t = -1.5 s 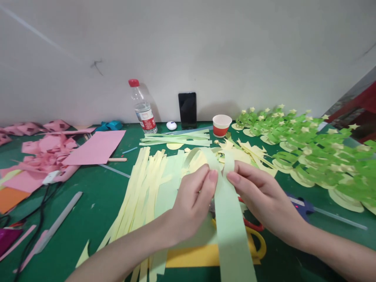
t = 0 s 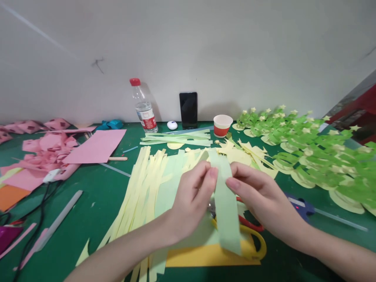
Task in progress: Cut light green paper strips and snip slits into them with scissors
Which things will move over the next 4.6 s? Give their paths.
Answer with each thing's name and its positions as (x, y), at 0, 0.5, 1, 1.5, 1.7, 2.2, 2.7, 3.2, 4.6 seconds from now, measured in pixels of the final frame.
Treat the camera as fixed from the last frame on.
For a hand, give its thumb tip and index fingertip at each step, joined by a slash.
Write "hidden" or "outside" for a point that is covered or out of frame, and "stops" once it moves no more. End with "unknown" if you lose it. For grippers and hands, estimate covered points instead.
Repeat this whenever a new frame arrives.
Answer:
light green paper strip: (223, 184) (226, 187) (228, 184) (226, 185) (226, 182) (226, 182) (226, 177) (224, 173) (221, 167)
left hand: (215, 166)/(208, 191) (222, 173)/(210, 196) (220, 172)/(211, 198) (221, 171)/(209, 194) (218, 171)/(209, 196) (219, 173)/(213, 196) (220, 176)/(209, 199) (217, 172)/(208, 196) (212, 163)/(209, 186)
right hand: (219, 180)/(234, 197) (225, 172)/(232, 195) (224, 172)/(240, 194) (226, 170)/(237, 197) (223, 175)/(240, 199) (226, 174)/(237, 199) (220, 179)/(240, 202) (220, 176)/(233, 193) (221, 173)/(229, 192)

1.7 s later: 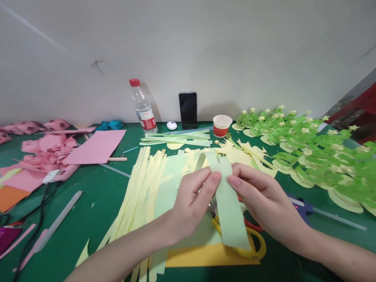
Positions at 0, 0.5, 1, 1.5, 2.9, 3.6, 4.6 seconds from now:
light green paper strip: (226, 182) (225, 182) (225, 176) (223, 173) (221, 167) (221, 164) (228, 163)
left hand: (217, 171)/(209, 196) (218, 173)/(212, 196) (219, 176)/(209, 198) (217, 172)/(207, 196) (211, 163)/(208, 185) (218, 171)/(213, 196) (221, 175)/(220, 197)
right hand: (222, 174)/(240, 199) (225, 174)/(236, 199) (219, 179)/(239, 202) (219, 176)/(232, 192) (220, 173)/(228, 192) (212, 190)/(226, 196) (220, 194)/(234, 193)

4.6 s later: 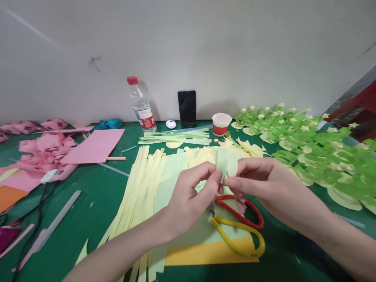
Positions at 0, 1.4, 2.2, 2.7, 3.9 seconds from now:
light green paper strip: (227, 161) (230, 155) (281, 117) hidden (232, 152)
left hand: (219, 174)/(218, 196) (219, 162)/(218, 167) (227, 177)/(226, 182) (233, 156)/(230, 153) (216, 172)/(217, 191)
right hand: (219, 193)/(233, 192) (228, 162)/(223, 179) (288, 116)/(283, 119) unknown

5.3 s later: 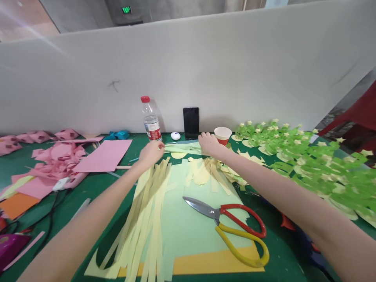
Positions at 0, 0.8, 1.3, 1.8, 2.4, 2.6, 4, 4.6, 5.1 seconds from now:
light green paper strip: (171, 215) (176, 215) (200, 227) (266, 238) (225, 221) (213, 227) (213, 233) (221, 232) (224, 230)
left hand: (166, 149)/(164, 145) (191, 171)/(190, 169) (223, 205)/(216, 224) unknown

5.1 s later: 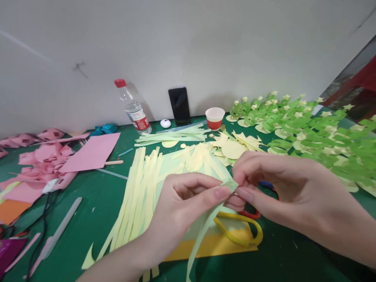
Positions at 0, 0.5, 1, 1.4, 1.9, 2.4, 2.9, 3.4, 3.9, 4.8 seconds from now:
light green paper strip: (206, 227) (204, 234) (195, 247) (199, 240) (214, 222) (209, 241) (199, 239) (200, 228) (217, 228) (226, 187)
left hand: (232, 186)/(240, 197) (241, 204)/(250, 218) (250, 222)/(244, 236) (255, 219)/(248, 230) (238, 204)/(232, 232) (226, 212)/(220, 244) (223, 215)/(221, 244) (239, 205)/(231, 228) (239, 209)/(229, 240) (240, 201)/(235, 213)
right hand: (229, 192)/(239, 203) (227, 194)/(245, 218) (251, 195)/(274, 212) (235, 199)/(248, 221) (253, 178)/(274, 185) (228, 205)/(228, 215) (252, 200)/(258, 205) (236, 196)/(248, 208) (262, 197)/(290, 208) (218, 195)/(232, 193)

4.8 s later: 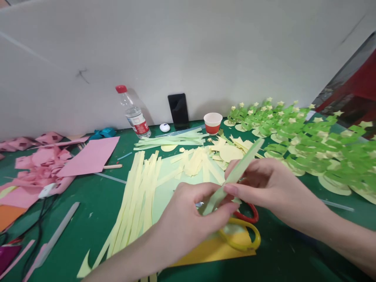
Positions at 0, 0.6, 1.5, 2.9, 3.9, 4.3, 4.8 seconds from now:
light green paper strip: (223, 190) (229, 183) (265, 153) (268, 157) (269, 173) (267, 193) (267, 195)
left hand: (236, 205)/(232, 217) (238, 196)/(241, 228) (221, 196)/(229, 216) (211, 189)/(210, 201) (227, 199)/(227, 179) (223, 208)/(231, 204) (222, 205)/(233, 210)
right hand: (216, 199)/(229, 197) (227, 182)/(236, 184) (276, 141)/(276, 148) unknown

